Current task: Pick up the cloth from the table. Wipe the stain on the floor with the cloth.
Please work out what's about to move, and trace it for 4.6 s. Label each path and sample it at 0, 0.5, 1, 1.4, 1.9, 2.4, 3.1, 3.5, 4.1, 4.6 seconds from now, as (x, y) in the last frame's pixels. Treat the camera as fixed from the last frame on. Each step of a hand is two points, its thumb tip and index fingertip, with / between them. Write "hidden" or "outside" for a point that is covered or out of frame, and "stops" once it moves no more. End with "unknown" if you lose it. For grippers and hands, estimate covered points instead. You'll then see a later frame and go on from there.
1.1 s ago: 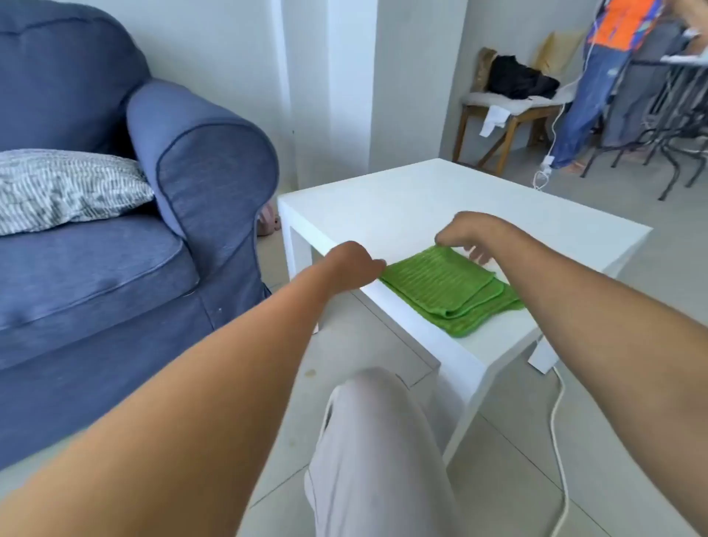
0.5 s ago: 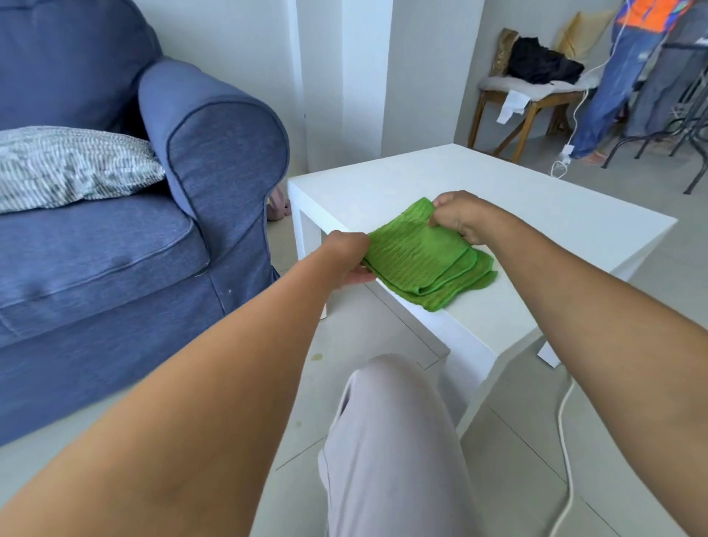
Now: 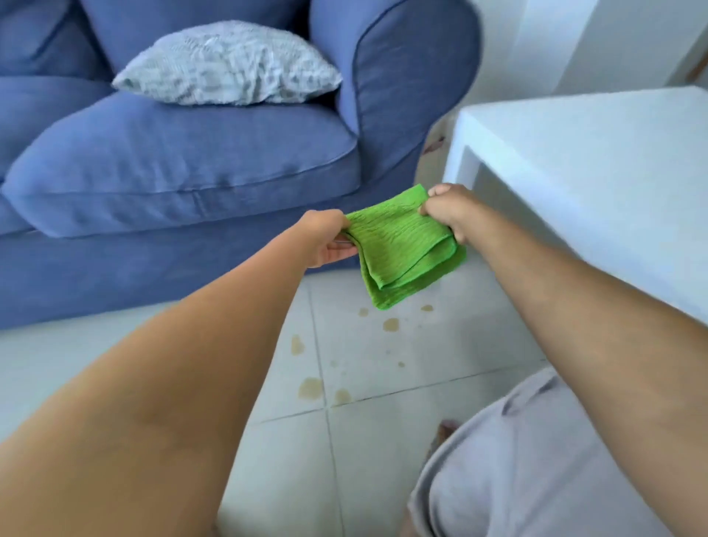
green folded cloth: (403, 245) (329, 398) (329, 401) (316, 376) (284, 305) (318, 312) (307, 330) (260, 310) (404, 381) (361, 336)
left hand: (346, 226)/(351, 227) (287, 382)/(291, 383) (257, 375)/(245, 364) (243, 384)/(220, 373) stops
right hand: (419, 212)/(421, 207) (348, 379)/(344, 370) (306, 406)/(311, 377) (289, 380)/(293, 359) (260, 311)/(269, 294) (302, 316)/(302, 302) (292, 344)/(283, 335) (237, 320)/(237, 306) (370, 380)/(382, 364) (341, 343)/(340, 326)

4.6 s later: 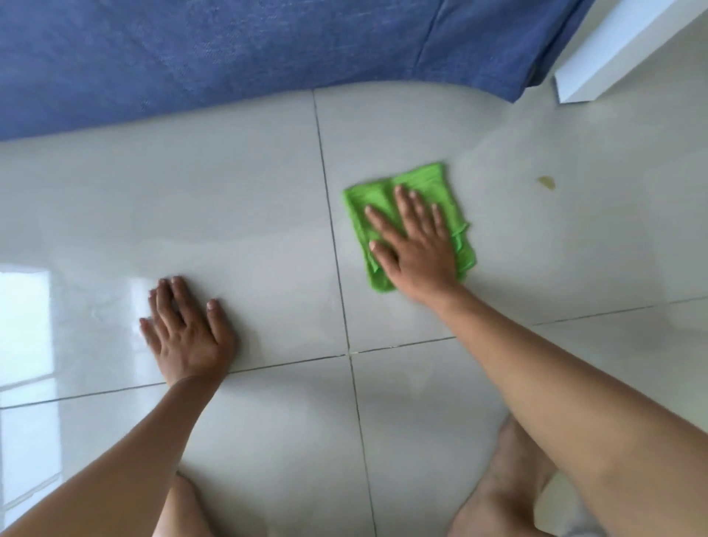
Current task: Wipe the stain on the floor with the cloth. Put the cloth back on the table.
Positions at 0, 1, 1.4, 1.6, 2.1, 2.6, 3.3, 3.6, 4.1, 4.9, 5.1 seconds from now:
green folded cloth: (408, 226) (533, 221) (437, 157) (359, 240) (387, 217) (283, 346) (155, 276) (249, 359) (263, 366) (231, 326) hidden
left hand: (209, 305)/(170, 282) (359, 289)/(338, 246) (358, 287)/(337, 245) (306, 300)/(280, 263) (143, 367)/(95, 366) (142, 369)/(99, 365) (148, 363)/(101, 359) (146, 364)/(100, 360) (201, 362)/(188, 350) outside unknown
right hand: (376, 243)/(374, 208) (506, 242)/(498, 216) (396, 167)/(401, 138) (334, 276)/(320, 247) (350, 236)/(352, 204) (277, 390)/(250, 371) (137, 324)/(114, 301) (220, 405)/(203, 370) (252, 311)/(244, 304) (328, 268)/(281, 240) unknown

